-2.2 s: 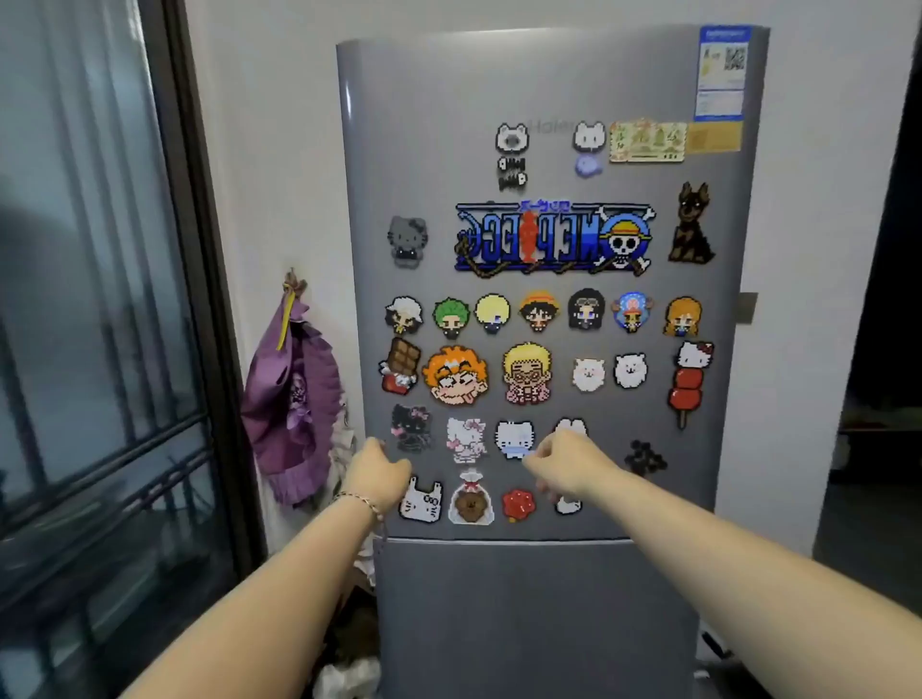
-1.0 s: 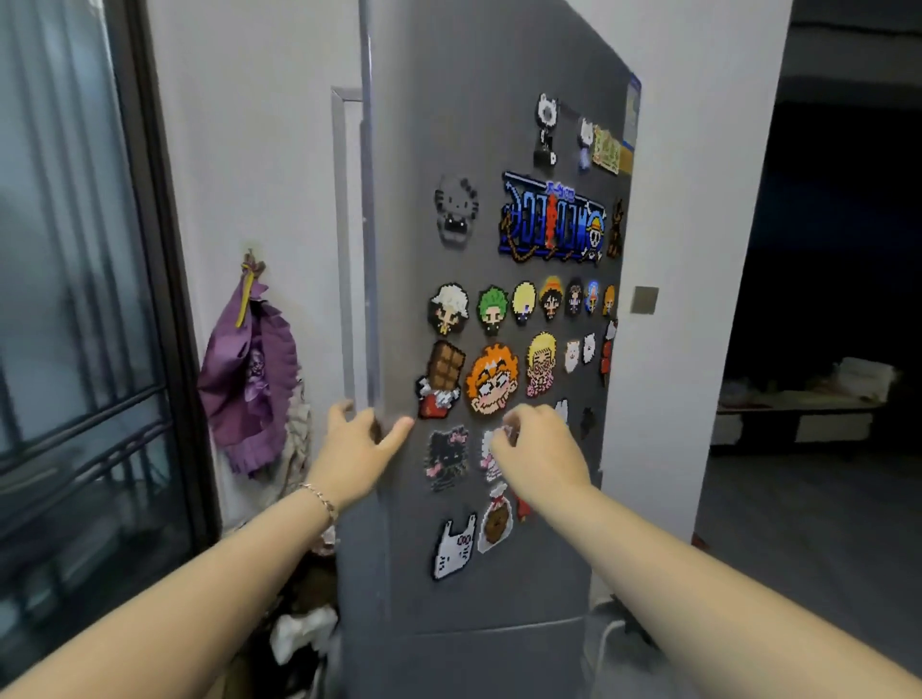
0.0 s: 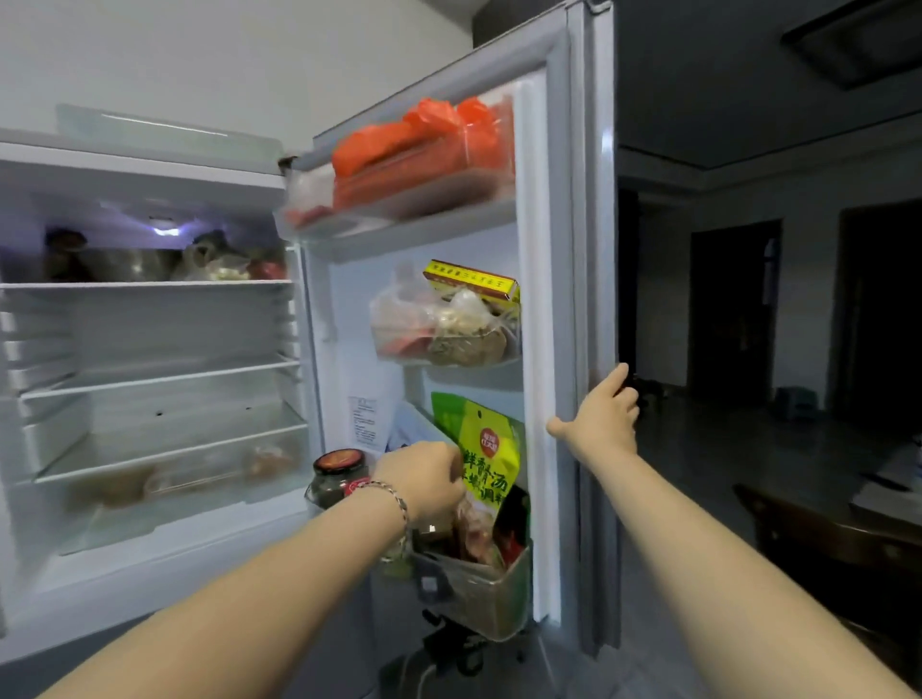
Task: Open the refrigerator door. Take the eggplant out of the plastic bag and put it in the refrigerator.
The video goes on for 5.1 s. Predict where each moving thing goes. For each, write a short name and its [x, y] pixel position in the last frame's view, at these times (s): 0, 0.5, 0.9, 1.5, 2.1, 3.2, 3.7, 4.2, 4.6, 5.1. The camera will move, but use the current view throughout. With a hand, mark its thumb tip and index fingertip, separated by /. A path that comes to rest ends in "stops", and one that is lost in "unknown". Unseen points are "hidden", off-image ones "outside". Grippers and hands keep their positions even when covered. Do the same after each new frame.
grey refrigerator door with magnets: [454, 346] [497, 323] [472, 319] hidden hidden hidden hidden hidden hidden hidden
left hand: [464, 467]/[456, 478] [533, 426]/[526, 431] [562, 430]/[549, 433] outside unknown
right hand: [548, 415]/[627, 363] [588, 386]/[630, 341] [626, 436]/[639, 417] unknown

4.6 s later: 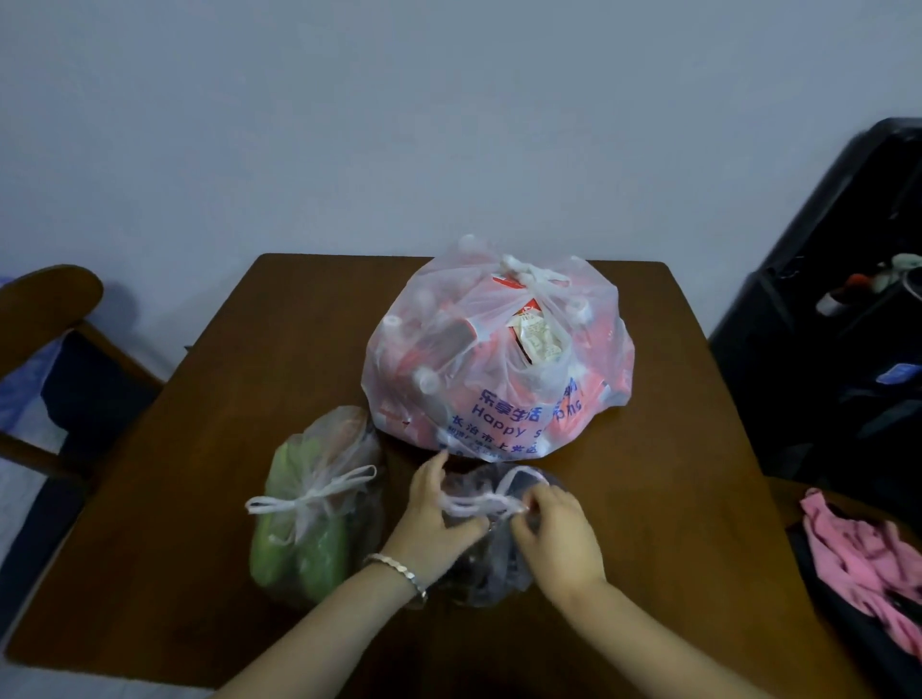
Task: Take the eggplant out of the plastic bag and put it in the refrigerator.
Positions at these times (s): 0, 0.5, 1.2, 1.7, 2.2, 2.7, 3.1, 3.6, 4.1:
clear plastic eggplant bag: [490, 540] [487, 529] [513, 527] [510, 537] [504, 544] [494, 534] [496, 535] [496, 550] [496, 550]
whole round dark eggplant: [511, 540] [511, 540] [511, 540] [511, 540] [511, 540] [511, 540] [525, 501] [527, 510] [518, 487]
cut eggplant half in plastic wrap: hidden hidden hidden [454, 570] [454, 570] [454, 570] [445, 572] [447, 572] [424, 565]
left hand: [485, 512]/[465, 452] [462, 501]/[453, 514] [453, 496]/[454, 527] [460, 495]/[446, 483] [431, 590]/[426, 565] [446, 608]/[429, 477] [469, 591]/[447, 504] [494, 579]/[460, 528] [452, 607]/[449, 526]
right hand: [514, 506]/[520, 519] [522, 478]/[529, 477] [598, 415]/[592, 373] [573, 476]/[546, 461] [525, 530]/[494, 522] [570, 554]/[530, 451] [516, 553]/[511, 461] [518, 577]/[517, 472] [513, 506]/[520, 446]

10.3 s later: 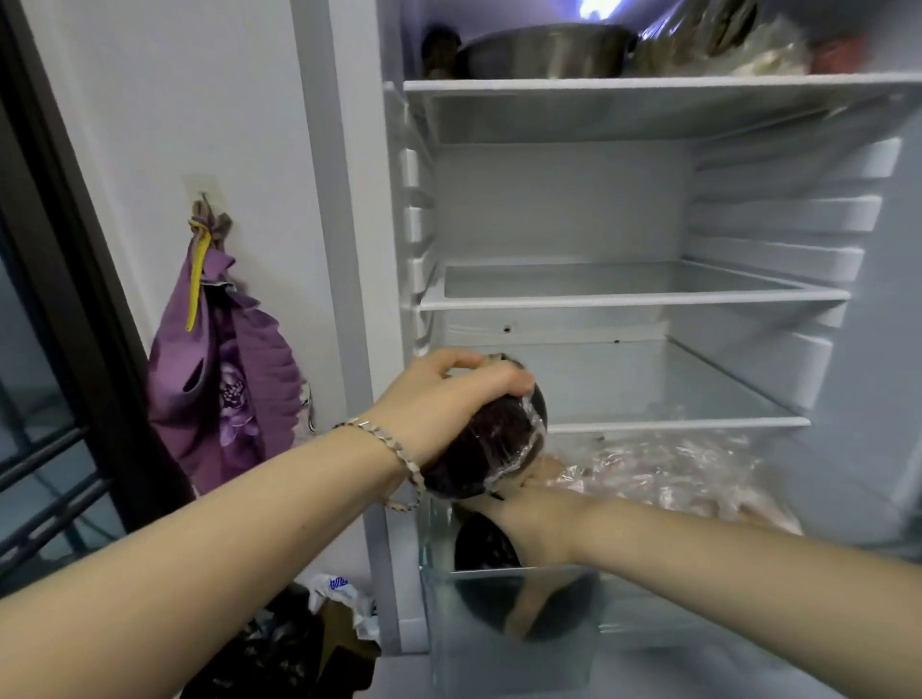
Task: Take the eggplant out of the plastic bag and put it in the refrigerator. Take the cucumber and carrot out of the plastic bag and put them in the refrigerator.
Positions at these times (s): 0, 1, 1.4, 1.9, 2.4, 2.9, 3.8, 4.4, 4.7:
whole round dark eggplant: [526, 569] [532, 578] [523, 587] [519, 584] [510, 475] [510, 475] [510, 475] hidden hidden
cut eggplant half in plastic wrap: [487, 429] [640, 447] [647, 556] [631, 560] [606, 461] [606, 461] [606, 461] hidden hidden
clear crisper drawer: [663, 591] [663, 591] [663, 591] [663, 591] [672, 592] [616, 479] [595, 487] hidden hidden
left hand: [538, 384]/[515, 366] [634, 493]/[584, 389] [576, 617]/[558, 521] [580, 600]/[559, 515] [647, 595]/[584, 534] [584, 480]/[529, 427] [658, 518]/[645, 514] unknown
right hand: [513, 630]/[450, 489] [631, 443]/[629, 417] [632, 545]/[605, 491] [624, 533]/[641, 497] [676, 539]/[688, 517] [597, 448]/[617, 398] [734, 564]/[728, 531] unknown

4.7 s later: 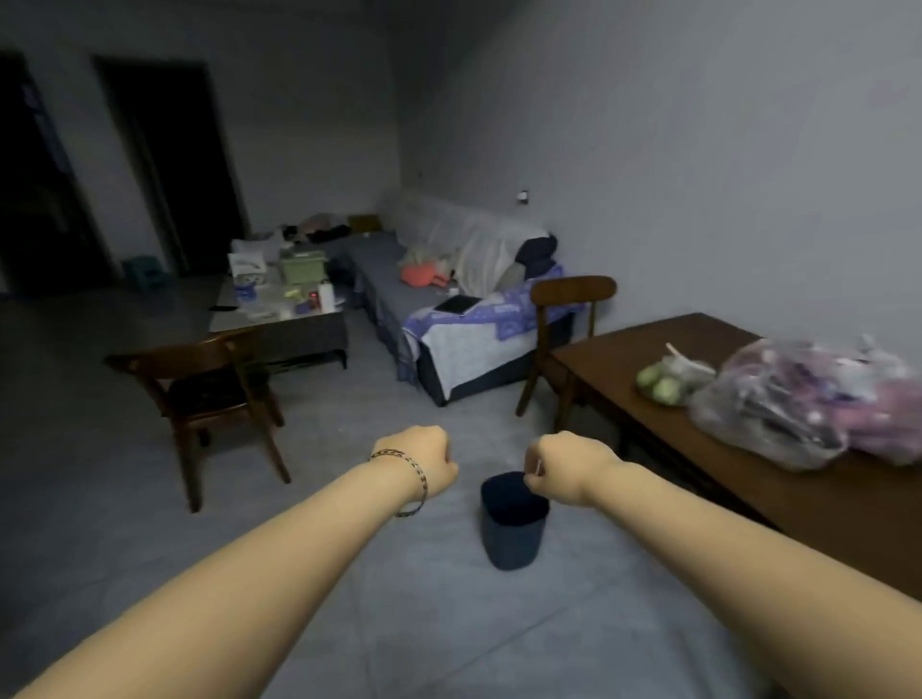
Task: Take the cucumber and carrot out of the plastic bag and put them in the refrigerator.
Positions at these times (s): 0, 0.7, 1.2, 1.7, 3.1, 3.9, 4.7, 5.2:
clear plastic cucumber and carrot bag: [674, 379] [674, 379] [695, 368] [688, 386] [694, 367] [688, 374] [699, 360] [704, 353]
plastic-wrapped carrots: hidden hidden [714, 387] [714, 387] [714, 387] [714, 387] [709, 375] [712, 362]
pale green cucumber: [651, 376] [651, 376] [651, 376] [651, 376] [651, 376] [651, 376] [684, 376] [692, 369]
left hand: [451, 457]/[442, 471] [682, 357]/[677, 366] [681, 335]/[681, 339] [698, 351]/[704, 353] [712, 337]/[705, 335] [706, 355]/[708, 362] [699, 326]/[706, 322] [713, 329]/[703, 330]
right hand: [525, 473]/[531, 474] [744, 379]/[752, 380] [711, 355]/[711, 362] [700, 358]/[701, 360] [725, 357]/[718, 346] [701, 362]/[704, 357] [723, 353]/[729, 345] [729, 338]/[732, 334]

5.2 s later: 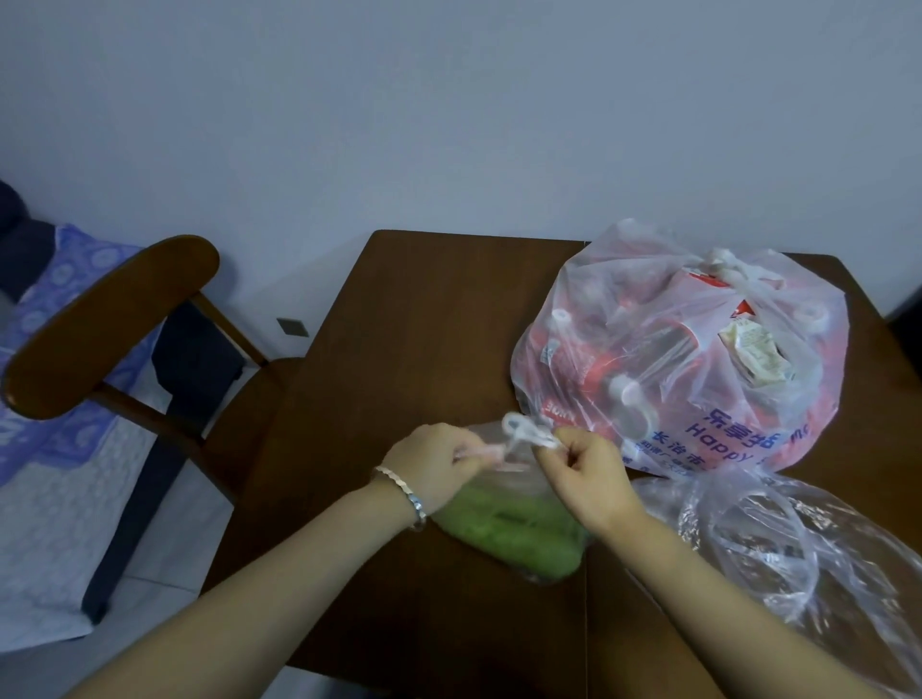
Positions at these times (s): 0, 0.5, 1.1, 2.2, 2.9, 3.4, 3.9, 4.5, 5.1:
clear plastic cucumber and carrot bag: [511, 504] [512, 493] [509, 506] [504, 484] [505, 485] [512, 549] [512, 549] [512, 549] hidden
plastic-wrapped carrots: [516, 473] [515, 464] [486, 454] [486, 454] [417, 468] [395, 482] [381, 483] [257, 624] hidden
pale green cucumber: [504, 536] [507, 539] [506, 538] [506, 538] [506, 538] [494, 540] [488, 523] [423, 469] hidden
left hand: [499, 448]/[485, 474] [357, 372]/[364, 375] [452, 553]/[444, 560] [441, 533]/[451, 409] [431, 452]/[415, 463] [401, 453]/[392, 471] [389, 455]/[379, 473] [256, 572]/[237, 618] unknown
right hand: [538, 442]/[564, 469] [643, 390]/[623, 400] [566, 515]/[552, 524] [498, 467]/[511, 441] [525, 492]/[529, 515] [510, 529]/[510, 511] [488, 563]/[500, 524] [449, 533]/[469, 476] unknown

